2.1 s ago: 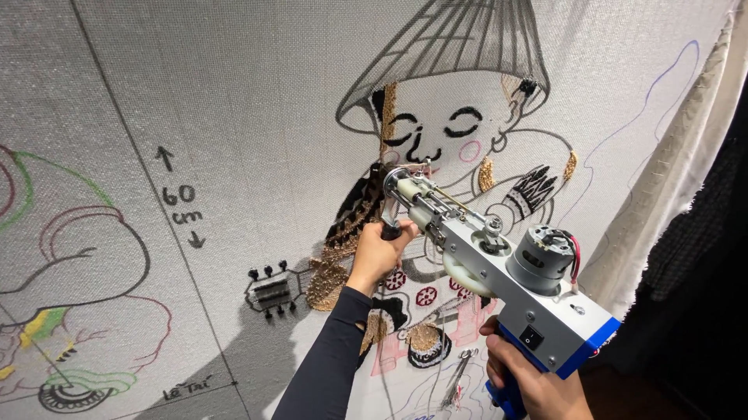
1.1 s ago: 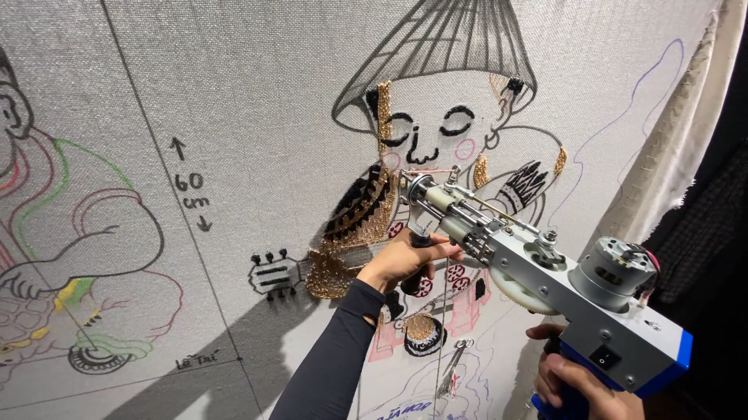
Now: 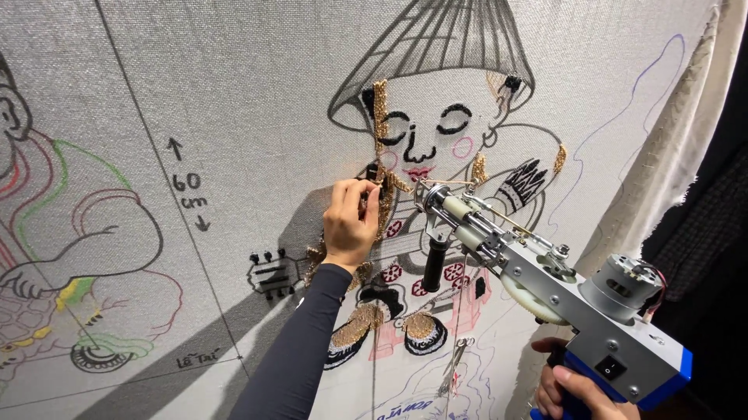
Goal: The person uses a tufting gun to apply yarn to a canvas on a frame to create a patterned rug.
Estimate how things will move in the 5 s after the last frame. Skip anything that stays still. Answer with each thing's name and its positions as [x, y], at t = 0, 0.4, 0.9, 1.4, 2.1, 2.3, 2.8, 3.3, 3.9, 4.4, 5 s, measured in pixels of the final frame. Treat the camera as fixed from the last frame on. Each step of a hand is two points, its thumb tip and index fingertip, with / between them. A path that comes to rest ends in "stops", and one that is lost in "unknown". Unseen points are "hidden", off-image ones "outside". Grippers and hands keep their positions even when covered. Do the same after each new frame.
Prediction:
silver and blue tufting gun: [563, 303] [563, 306] [559, 308] [559, 307] [564, 310] [560, 314] [563, 314] [553, 303] [544, 293] [496, 279] [483, 279]
left hand: [377, 189]/[372, 185] [380, 186]/[376, 182] [387, 190]/[383, 182] [390, 183]/[382, 181] [391, 199]/[376, 194] [394, 196]/[378, 186] [396, 220]/[387, 218] [450, 277]/[445, 256] [441, 266]/[443, 271] [418, 247]/[416, 244] [388, 238]/[377, 243]
right hand: [560, 371]/[548, 348] [559, 374]/[545, 351] [556, 381]/[544, 356] [556, 379]/[544, 356] [559, 381]/[545, 359] [558, 387]/[546, 363] [563, 387]/[546, 362] [554, 377]/[536, 353] [542, 365]/[522, 348] [485, 346]/[479, 330] [456, 337]/[446, 326]

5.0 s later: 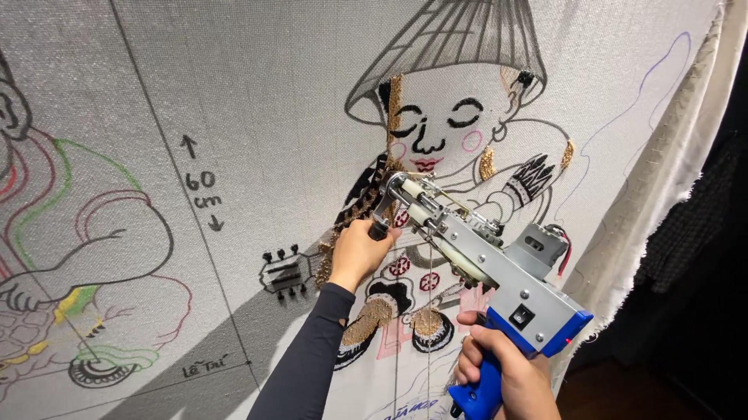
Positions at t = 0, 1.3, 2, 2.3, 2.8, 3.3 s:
silver and blue tufting gun: [497, 271] [505, 270] [507, 271] [525, 284] [586, 313] [458, 310]
left hand: [400, 232]/[388, 238] [409, 228]/[395, 244] [411, 226]/[399, 242] [420, 232]/[408, 242] [470, 273]/[469, 274] [372, 319]/[370, 325]
right hand: [476, 328]/[463, 318] [490, 335]/[476, 323] [489, 334]/[482, 324] [505, 352]/[489, 331] [593, 387]/[562, 357] [595, 285]/[506, 272]

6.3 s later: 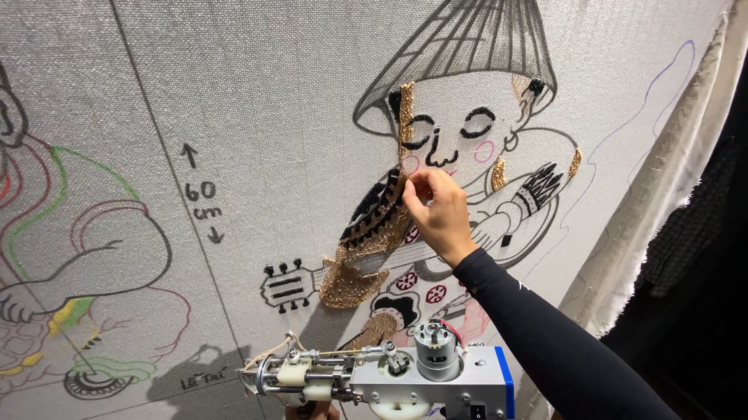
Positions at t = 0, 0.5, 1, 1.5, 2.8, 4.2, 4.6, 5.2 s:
silver and blue tufting gun: hidden hidden [414, 377] [487, 311] [601, 279] [547, 265] [515, 264] [516, 268]
right hand: [407, 186]/[413, 186] [426, 199]/[428, 194] [435, 232]/[427, 234] [623, 377]/[508, 354] [618, 340]/[589, 339] [555, 325]/[569, 329] [535, 333]/[541, 293] [526, 331]/[538, 300]

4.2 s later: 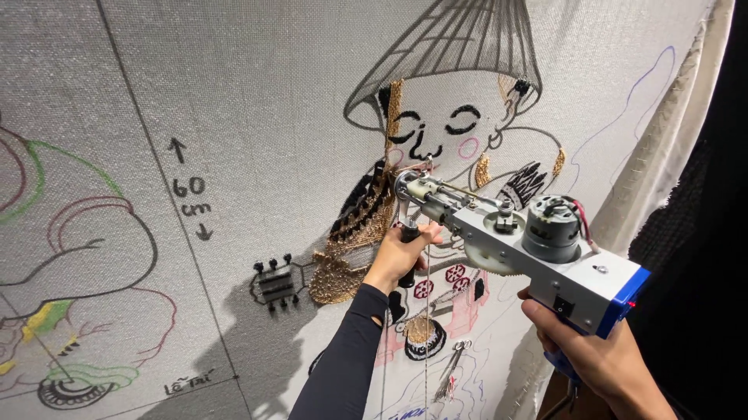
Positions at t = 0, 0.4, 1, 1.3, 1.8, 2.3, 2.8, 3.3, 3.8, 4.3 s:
silver and blue tufting gun: [520, 254] [491, 253] [493, 257] [487, 257] [487, 255] [491, 254] [496, 252] [545, 276] [441, 286] [344, 322]
left hand: [435, 229]/[438, 234] [410, 225]/[422, 224] [424, 225]/[425, 227] [425, 225]/[423, 227] [421, 223]/[413, 228] [419, 221]/[412, 223] [418, 225]/[419, 221] [436, 246]/[436, 247] [346, 291]/[354, 289] [262, 353]/[274, 360]
right hand: [527, 307]/[540, 311] [508, 313]/[513, 277] [500, 313]/[512, 285] [495, 311]/[510, 285] [493, 308]/[506, 284] [493, 306]/[507, 282] [504, 318]/[510, 292] [557, 328]/[556, 308] [577, 265]/[470, 265] [355, 191]/[364, 188]

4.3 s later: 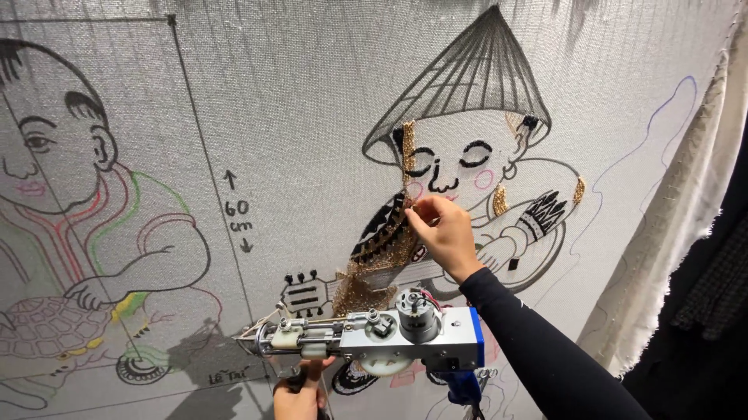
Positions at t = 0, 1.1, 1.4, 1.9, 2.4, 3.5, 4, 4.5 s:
silver and blue tufting gun: [392, 338] [394, 349] [389, 351] [390, 355] [379, 359] [420, 372] [467, 374] [525, 366]
left hand: [315, 359]/[325, 368] [315, 370]/[322, 374] [312, 373]/[319, 375] [313, 379]/[316, 378] [305, 383]/[307, 385] [337, 380]/[342, 384] [375, 375]/[372, 376] [421, 367]/[411, 345]
right hand: [408, 213]/[416, 210] [411, 209]/[415, 213] [413, 229]/[419, 232] [406, 226]/[412, 202] [405, 243]/[408, 241] [463, 419]/[457, 396] unknown

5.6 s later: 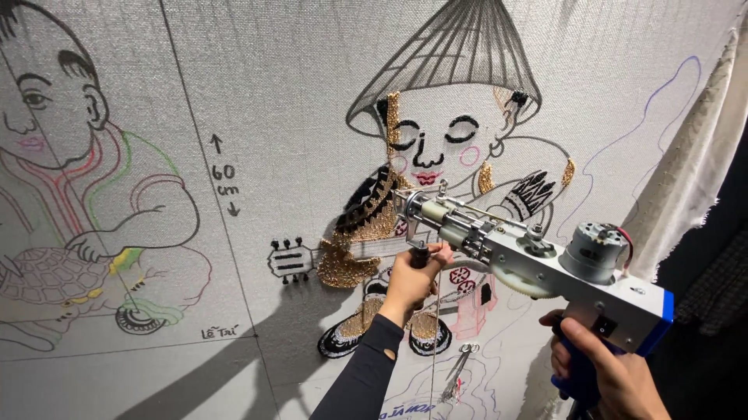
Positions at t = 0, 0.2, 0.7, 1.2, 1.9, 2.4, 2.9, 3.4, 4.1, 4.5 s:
silver and blue tufting gun: [552, 271] [560, 263] [564, 254] [563, 252] [557, 247] [524, 243] [526, 249] [564, 247] [546, 239] [503, 246]
left hand: [446, 251]/[448, 249] [453, 241]/[454, 239] [464, 236]/[464, 236] [464, 239]/[467, 243] [467, 240]/[464, 247] [451, 231]/[445, 241] [446, 229]/[441, 238] [457, 233]/[449, 240] [452, 227]/[445, 240] [436, 224]/[433, 233]
right hand: [566, 324]/[547, 324] [573, 315]/[554, 317] [575, 301]/[557, 309] [575, 297]/[559, 304] [569, 291]/[555, 301] [521, 289]/[542, 285] [520, 297]/[539, 289] [569, 293]/[559, 295] [550, 283]/[553, 288] [551, 295]/[549, 258]

